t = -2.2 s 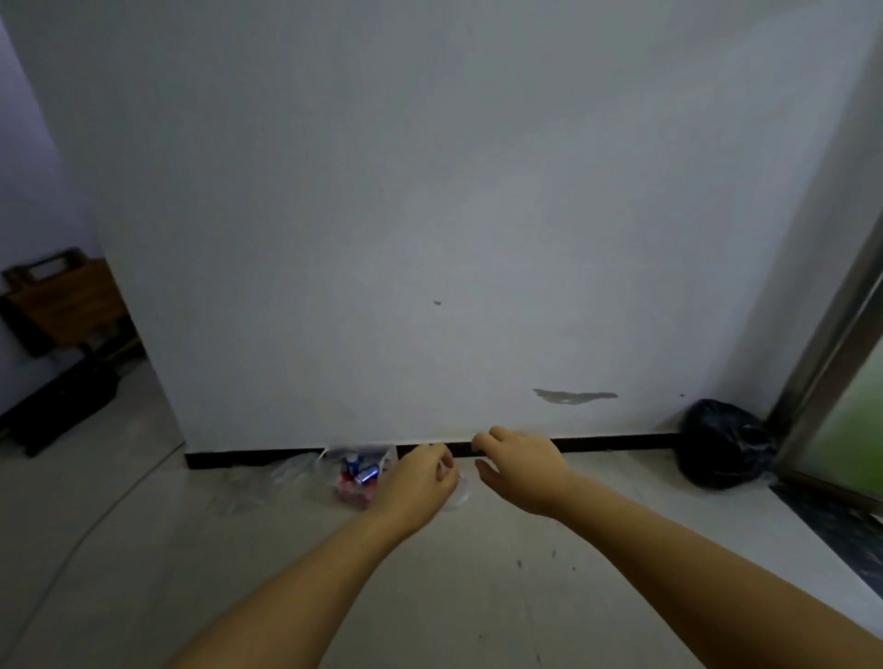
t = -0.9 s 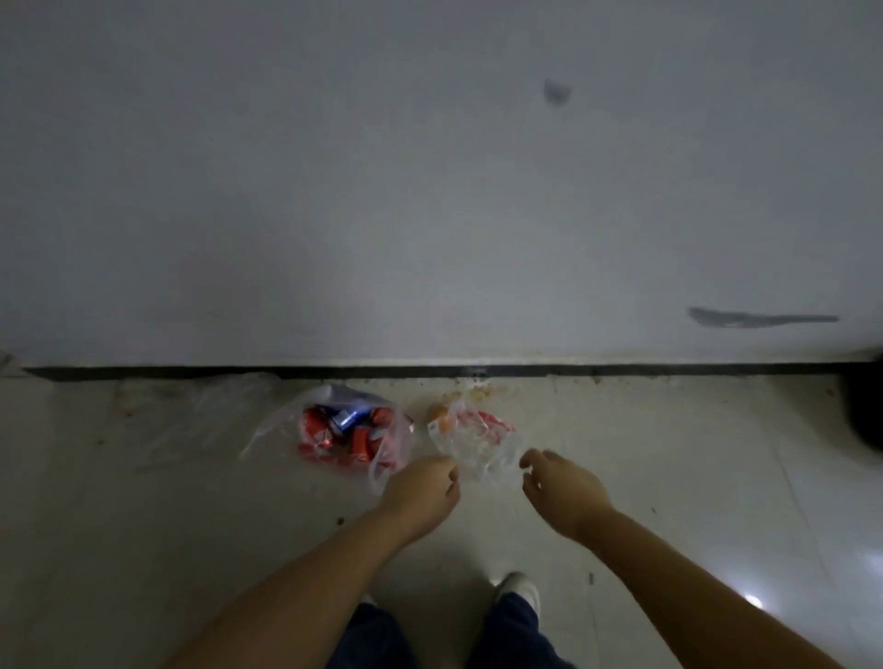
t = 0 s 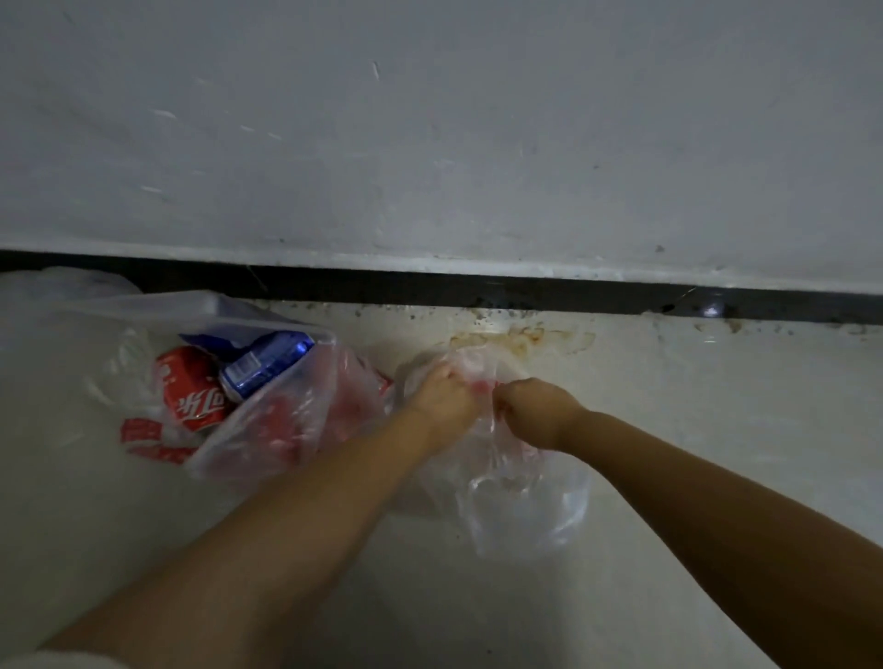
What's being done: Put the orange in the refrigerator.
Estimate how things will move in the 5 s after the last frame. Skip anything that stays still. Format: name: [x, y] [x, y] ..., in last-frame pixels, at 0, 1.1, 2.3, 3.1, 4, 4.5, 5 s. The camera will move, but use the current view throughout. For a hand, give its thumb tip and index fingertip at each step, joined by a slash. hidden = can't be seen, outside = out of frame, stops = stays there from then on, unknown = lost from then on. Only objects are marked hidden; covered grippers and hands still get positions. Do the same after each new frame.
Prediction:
small clear plastic bag with red print: [499, 462] [488, 399] hidden hidden hidden hidden hidden
left hand: [462, 405]/[470, 389] [465, 361]/[454, 317] unknown
right hand: [503, 405]/[496, 413] [527, 429]/[520, 349] unknown

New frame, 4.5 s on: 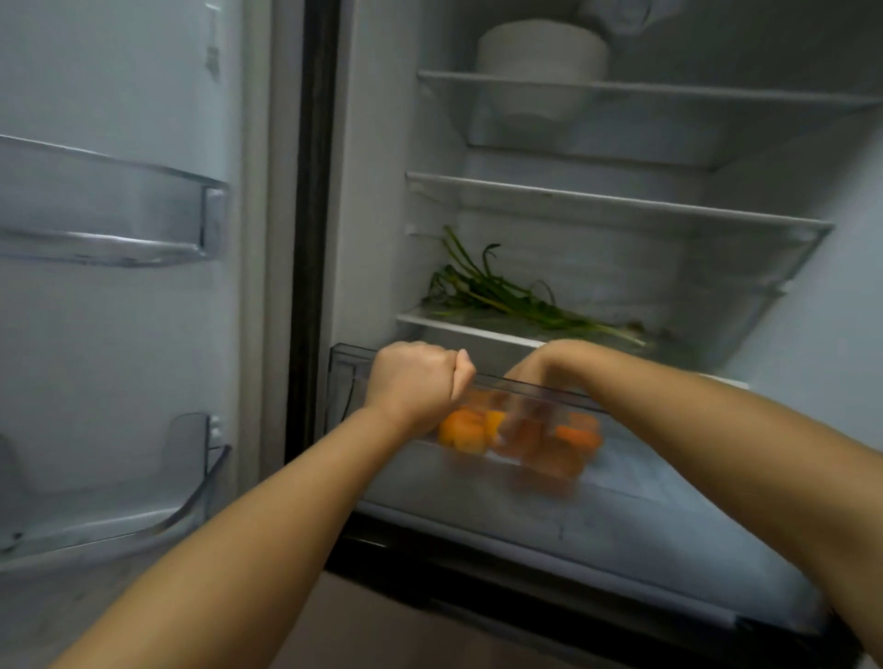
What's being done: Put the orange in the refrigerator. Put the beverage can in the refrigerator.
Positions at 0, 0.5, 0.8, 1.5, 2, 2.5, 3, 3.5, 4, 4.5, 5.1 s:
orange: [508, 430] [515, 451] [515, 451] [515, 451] [515, 451] [515, 451] [515, 451] [515, 451] hidden hidden hidden
clear refrigerator drawer: [559, 476] [561, 486] [569, 481] [554, 445] [548, 417] [554, 410] [561, 406] [561, 406] hidden hidden hidden
left hand: [453, 351]/[431, 385] [455, 351]/[436, 387] [457, 351]/[439, 389] [480, 331]/[491, 317] [491, 324]/[498, 311] [500, 321]/[495, 308] [489, 440]/[479, 448] outside unknown
right hand: [502, 445]/[497, 433] [479, 414]/[469, 404] [564, 364]/[574, 392] [614, 360]/[613, 323] [592, 350]/[600, 329] [595, 334]/[593, 350] [546, 481]/[547, 486] outside unknown

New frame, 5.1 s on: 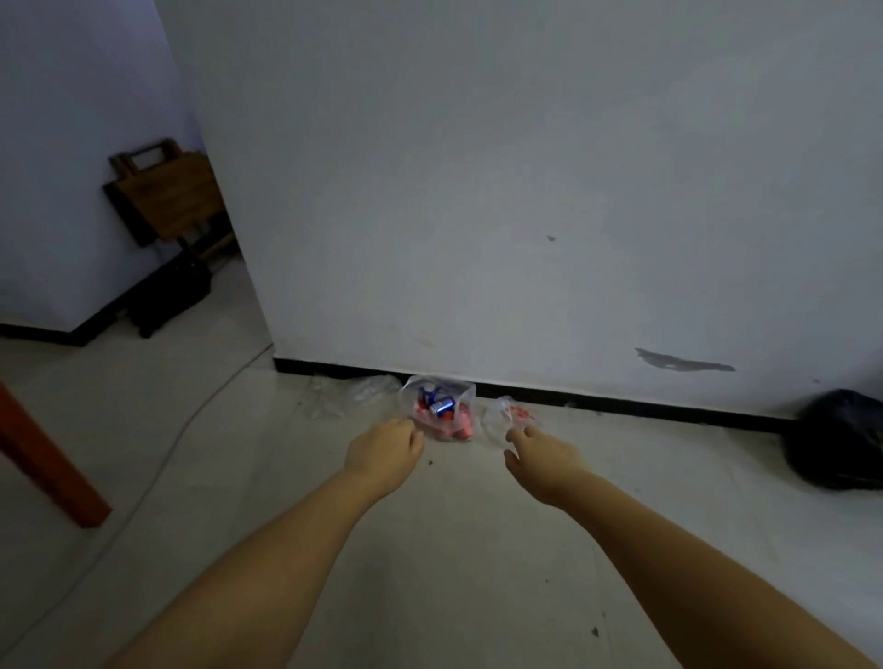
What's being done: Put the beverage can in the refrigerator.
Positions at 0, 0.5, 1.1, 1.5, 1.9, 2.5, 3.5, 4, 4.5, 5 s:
red Coca-Cola can: hidden [446, 415] [446, 415] [446, 415] [446, 415] [446, 415] [441, 427] [440, 424] [429, 396] [462, 324]
red Coca-Cola can: hidden [462, 419] [462, 419] [462, 419] [462, 419] [462, 419] [462, 420] [454, 413] [457, 399] [489, 342]
large clear plastic bag with red print: [440, 408] [440, 408] [440, 408] [440, 408] [445, 406] [441, 403] [439, 380] stops
left hand: [416, 428]/[406, 445] [372, 330]/[368, 340] [417, 346]/[419, 346] [426, 398]/[435, 391] [434, 410]/[448, 397] [426, 437]/[437, 443] [435, 432]/[444, 433] [434, 433]/[448, 422] [433, 408]/[429, 397] [467, 334]/[465, 323]
right hand: [504, 445]/[508, 432] [438, 350]/[441, 347] [459, 354]/[457, 346] [451, 410]/[454, 394] [460, 427]/[463, 402] [488, 452]/[475, 443] [458, 427]/[473, 420] [446, 418]/[457, 409] [444, 402]/[460, 397] [475, 339]/[494, 339]

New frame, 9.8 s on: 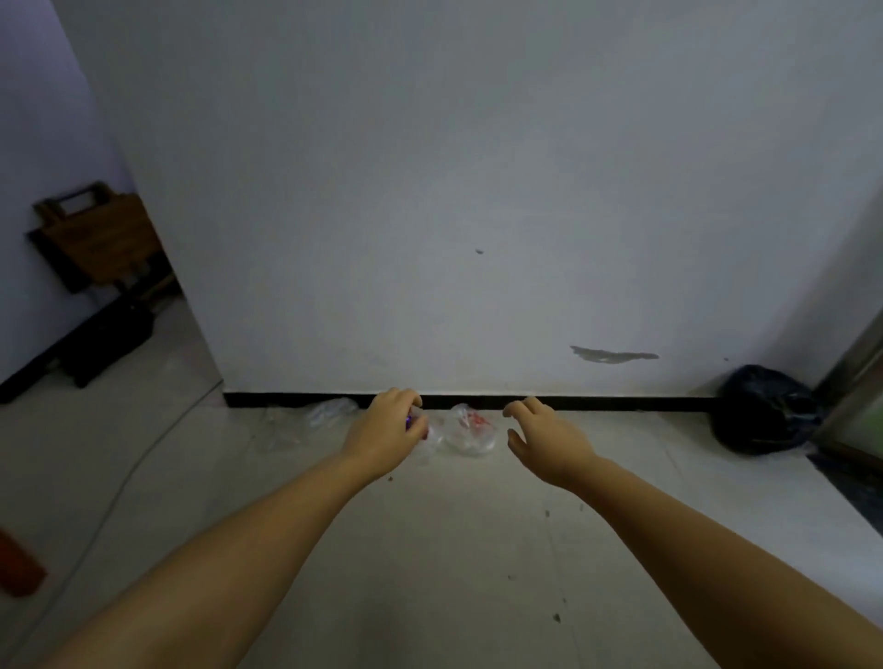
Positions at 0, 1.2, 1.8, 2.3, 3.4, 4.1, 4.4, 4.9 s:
large clear plastic bag with red print: [425, 432] [425, 432] [425, 432] [402, 439] stops
left hand: [422, 412]/[417, 408] [362, 354]/[364, 356] [390, 416]/[395, 416] [382, 405]/[389, 397] [383, 401]/[389, 396] [386, 417]/[392, 403] [389, 421]/[392, 407] [391, 414]/[388, 402]
right hand: [507, 427]/[504, 409] [399, 356]/[401, 352] [396, 419]/[394, 414] [406, 416]/[404, 400] [402, 433]/[394, 425] [395, 424]/[402, 412] stops

